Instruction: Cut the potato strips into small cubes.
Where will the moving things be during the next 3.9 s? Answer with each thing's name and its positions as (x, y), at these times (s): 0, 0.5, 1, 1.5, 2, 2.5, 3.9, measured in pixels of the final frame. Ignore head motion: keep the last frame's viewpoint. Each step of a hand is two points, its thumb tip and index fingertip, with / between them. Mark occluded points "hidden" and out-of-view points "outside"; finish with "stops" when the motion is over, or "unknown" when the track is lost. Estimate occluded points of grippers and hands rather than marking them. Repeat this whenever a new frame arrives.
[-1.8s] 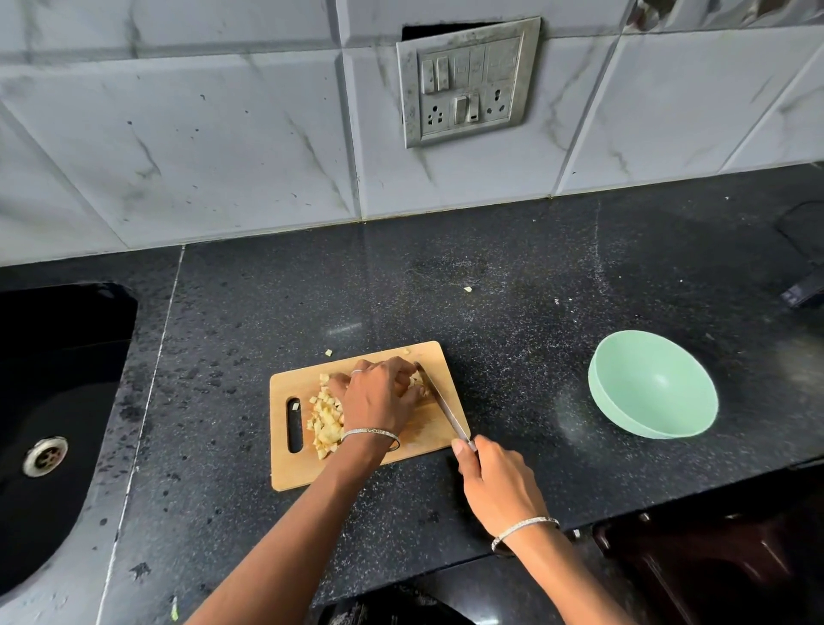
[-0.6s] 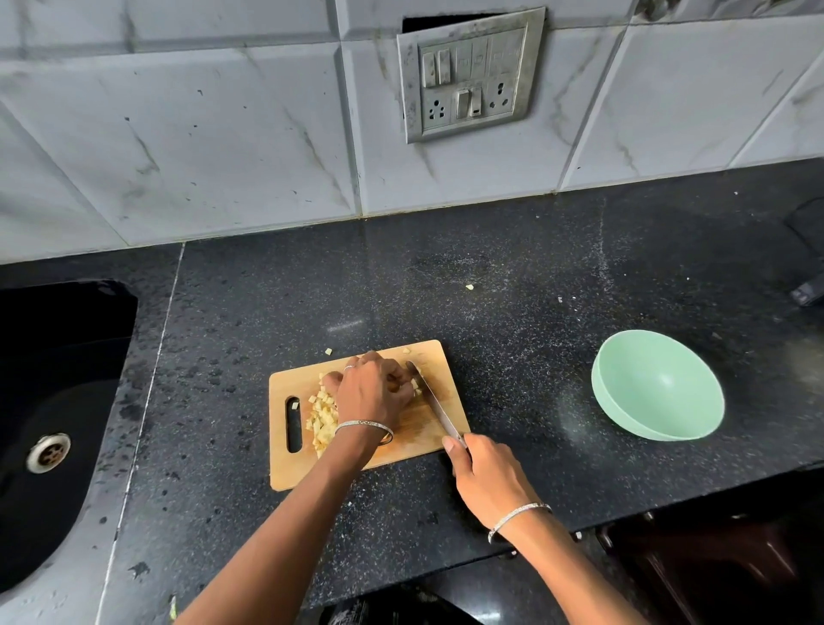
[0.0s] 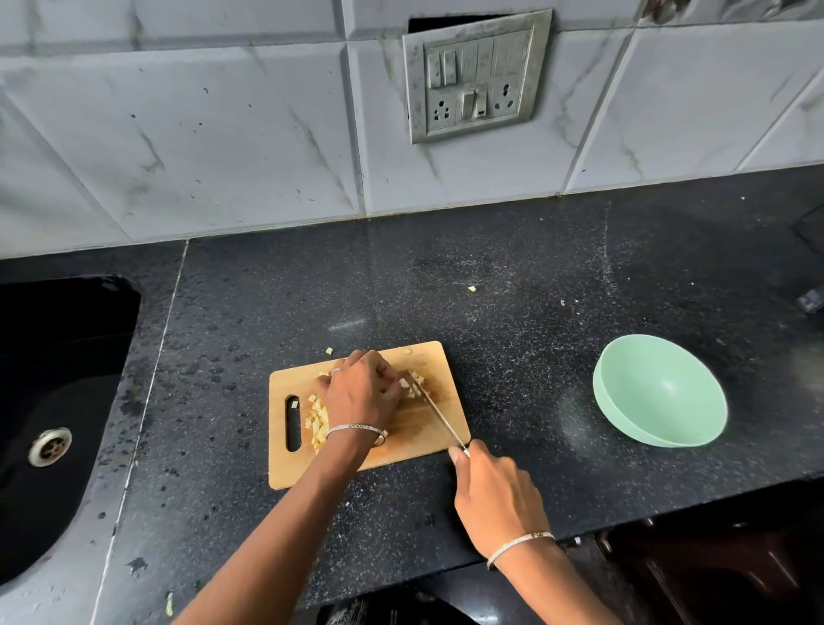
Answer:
black-handled kitchen knife: (448, 427) (464, 408) (456, 406) (449, 404) (457, 408) (461, 400) (451, 412)
left hand: (396, 380)/(393, 379) (415, 360)/(415, 360) (412, 358)/(412, 360) (406, 363)/(410, 366) (405, 360)/(408, 353) (414, 357)/(412, 358) (405, 369)/(410, 367)
right hand: (456, 446)/(465, 460) (469, 423)/(479, 452) (461, 420)/(474, 449) (458, 417)/(468, 432) (464, 421)/(484, 453) (465, 411)/(482, 436) (453, 427)/(468, 456)

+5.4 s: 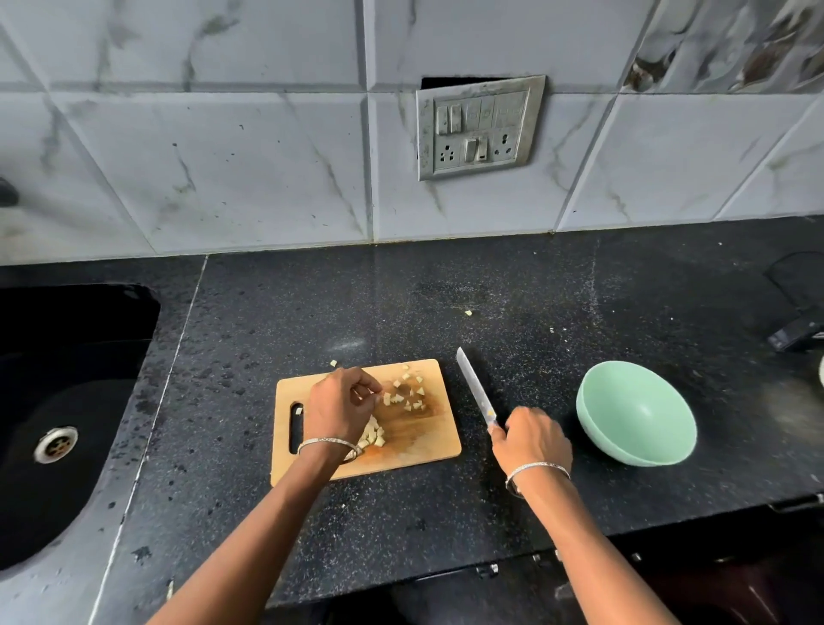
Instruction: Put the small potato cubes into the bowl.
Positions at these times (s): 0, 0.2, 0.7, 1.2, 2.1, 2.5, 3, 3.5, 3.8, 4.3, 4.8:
mint green bowl: (636, 414) (636, 414) (636, 414) (636, 414) (636, 414) (636, 414) (636, 414) (636, 414) (636, 414) (636, 414) (577, 390)
large heap of potato cubes: (369, 433) (369, 433) (369, 433) (369, 433) (369, 433) (369, 433) (346, 428) (354, 424) stops
left hand: (377, 400)/(378, 394) (339, 393)/(360, 385) (287, 379)/(304, 372) (285, 397)/(292, 386) (310, 415)/(309, 410) (321, 420)/(323, 406) (325, 466)/(309, 386) (337, 462)/(326, 386) (355, 451)/(340, 389) (363, 456)/(344, 398) (357, 454)/(340, 396)
right hand: (495, 420)/(511, 429) (494, 369)/(485, 382) (477, 314)/(470, 316) (409, 374)/(405, 377) (353, 346)/(342, 346) (397, 384)/(388, 381) (371, 404)/(371, 374) (400, 401)/(414, 374) (363, 424)/(362, 377) (536, 383)/(541, 384) (522, 398)/(527, 398)

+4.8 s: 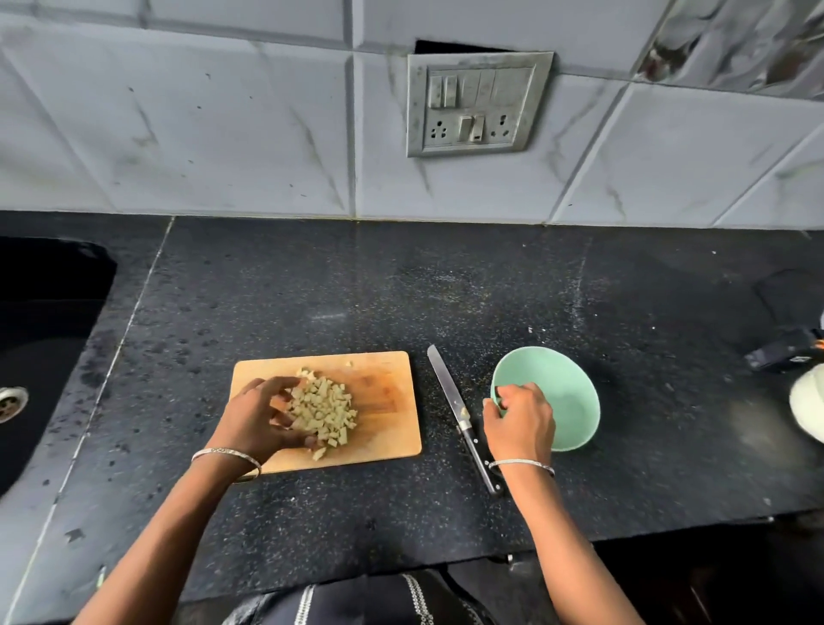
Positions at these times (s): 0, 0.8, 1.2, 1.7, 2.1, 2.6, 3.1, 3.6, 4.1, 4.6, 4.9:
large heap of potato cubes: (322, 410) (310, 407) (324, 413) (324, 412) (327, 403) (336, 388) (370, 374) (527, 371) (531, 408) stops
left hand: (315, 447)/(303, 385) (309, 448)/(295, 362) (302, 452)/(303, 374) (312, 444)/(310, 375) (315, 428)/(317, 376) (317, 416)/(323, 370) (354, 402)/(357, 357) (518, 398)/(514, 355) (513, 371)/(531, 373) (440, 364)/(435, 363) (386, 384)/(381, 385)
right hand: (493, 400)/(498, 401) (294, 455)/(319, 359) (328, 460)/(358, 372) (317, 449)/(337, 378) (315, 434)/(333, 378) (313, 425)/(330, 377) (361, 411)/(365, 372) (530, 409)/(523, 371) (555, 387)/(541, 378) (504, 393)/(492, 391) (473, 408)/(461, 403)

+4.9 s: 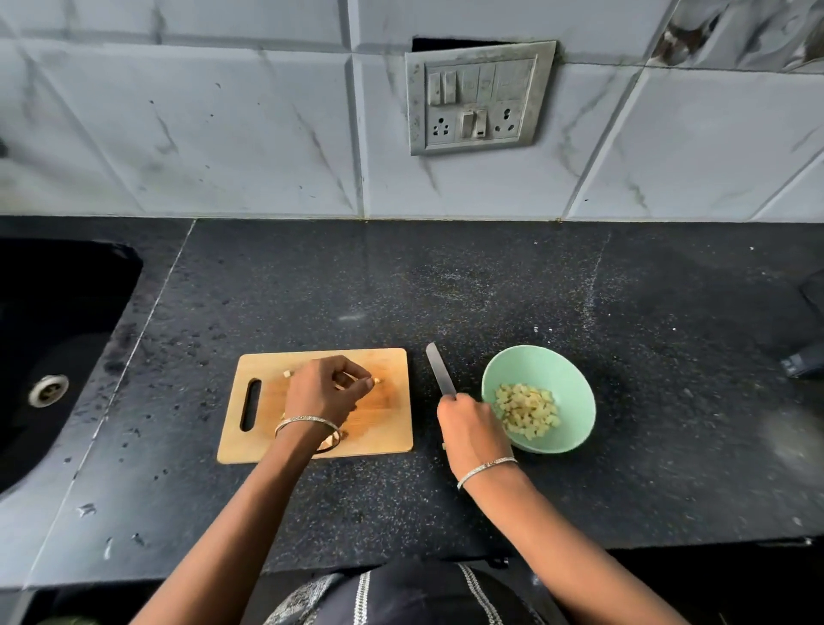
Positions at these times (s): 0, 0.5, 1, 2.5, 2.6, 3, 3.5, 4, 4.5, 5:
left hand: (372, 379)/(368, 380) (302, 384)/(298, 383) (273, 417)/(268, 408) (292, 432)/(267, 374) (294, 452)/(270, 366) (309, 437)/(296, 376) (291, 439)/(293, 381) (316, 441)/(316, 389) (315, 424)/(313, 399) (303, 421)/(311, 395)
right hand: (460, 405)/(450, 400) (450, 393)/(443, 390) (349, 403)/(359, 409) (379, 413)/(372, 411) (372, 406)/(362, 398) (321, 379)/(330, 342) (361, 397)/(338, 386) (328, 437)/(342, 388) (315, 430)/(318, 402) (312, 421)/(321, 397)

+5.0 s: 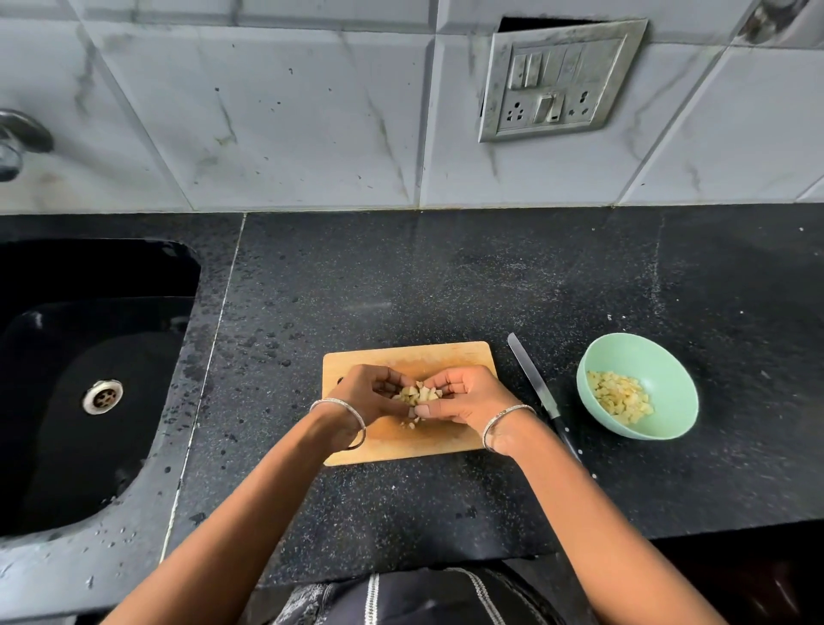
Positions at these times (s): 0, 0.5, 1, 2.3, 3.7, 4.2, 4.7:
small handful of potato cubes: (420, 394) (541, 367) (624, 385) hidden hidden hidden hidden
pinch of potato bits: hidden hidden (425, 414) (407, 411) hidden (552, 389) (690, 388)
left hand: (410, 420)/(414, 393) (533, 394)/(533, 366) (615, 384)/(623, 374) (367, 428)/(366, 409) (364, 420)/(362, 406) (459, 433)/(451, 428) (473, 419)/(473, 431)
right hand: (420, 420)/(421, 395) (547, 391)/(537, 364) (628, 393)/(625, 382) (403, 422)/(402, 381) (454, 441)/(446, 440) (558, 394)/(546, 385) (689, 390)/(686, 386)

